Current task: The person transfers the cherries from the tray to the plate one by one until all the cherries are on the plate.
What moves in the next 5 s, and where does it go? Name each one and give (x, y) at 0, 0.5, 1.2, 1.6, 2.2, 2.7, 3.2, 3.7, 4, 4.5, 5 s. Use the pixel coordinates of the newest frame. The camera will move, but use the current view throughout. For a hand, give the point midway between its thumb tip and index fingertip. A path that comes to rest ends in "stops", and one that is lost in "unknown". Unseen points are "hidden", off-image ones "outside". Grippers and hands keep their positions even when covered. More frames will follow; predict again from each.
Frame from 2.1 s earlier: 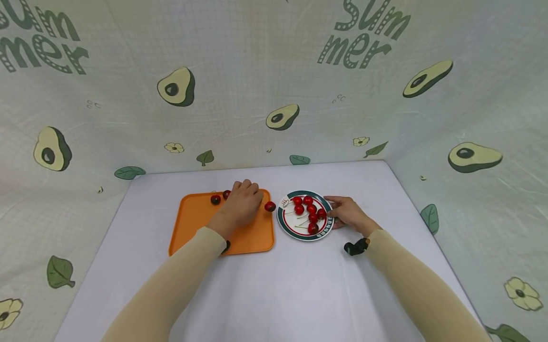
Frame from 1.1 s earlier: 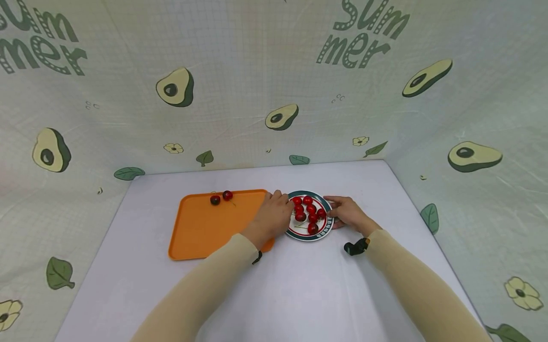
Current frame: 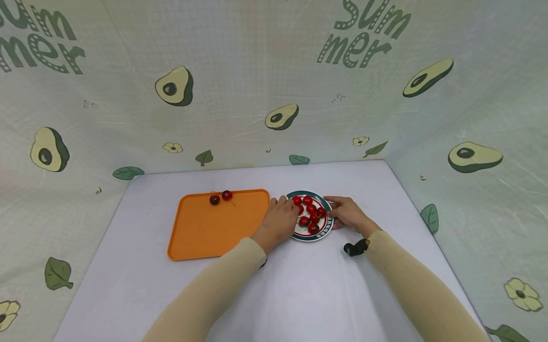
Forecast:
red cherry: (227, 195) (227, 195) (227, 195) (227, 195) (227, 195) (227, 195) (228, 195) (232, 192) (236, 188) (251, 185) (276, 196)
left hand: (296, 218) (289, 211) (239, 205) (233, 207) (214, 207) (219, 202) (216, 203) (217, 199) (219, 198) (236, 195) (262, 202)

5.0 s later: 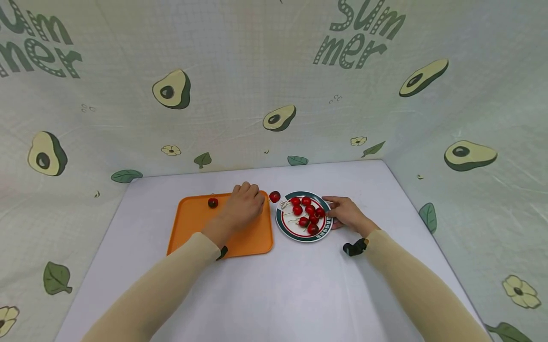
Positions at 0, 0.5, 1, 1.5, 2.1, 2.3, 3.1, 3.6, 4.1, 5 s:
red cherry: (275, 197) (288, 209) (292, 216) stops
dark red cherry: (213, 202) (213, 202) (213, 202) (213, 202) (213, 202) (213, 202) (213, 202) (213, 202) (203, 205) (200, 201)
left hand: (261, 203) (275, 215) (280, 218) (285, 217) (274, 208) (259, 202) (212, 194) (206, 198) (193, 201) (188, 203)

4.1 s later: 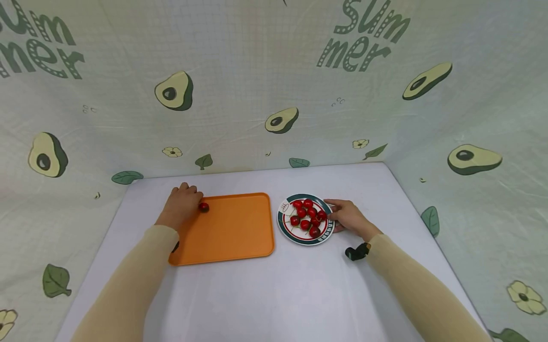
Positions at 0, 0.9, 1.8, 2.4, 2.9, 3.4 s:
dark red cherry: (204, 207) (201, 203) (234, 197) (280, 205) (291, 210) (293, 211)
left hand: (194, 203) (189, 205) (221, 199) (271, 207) (284, 213) (288, 217)

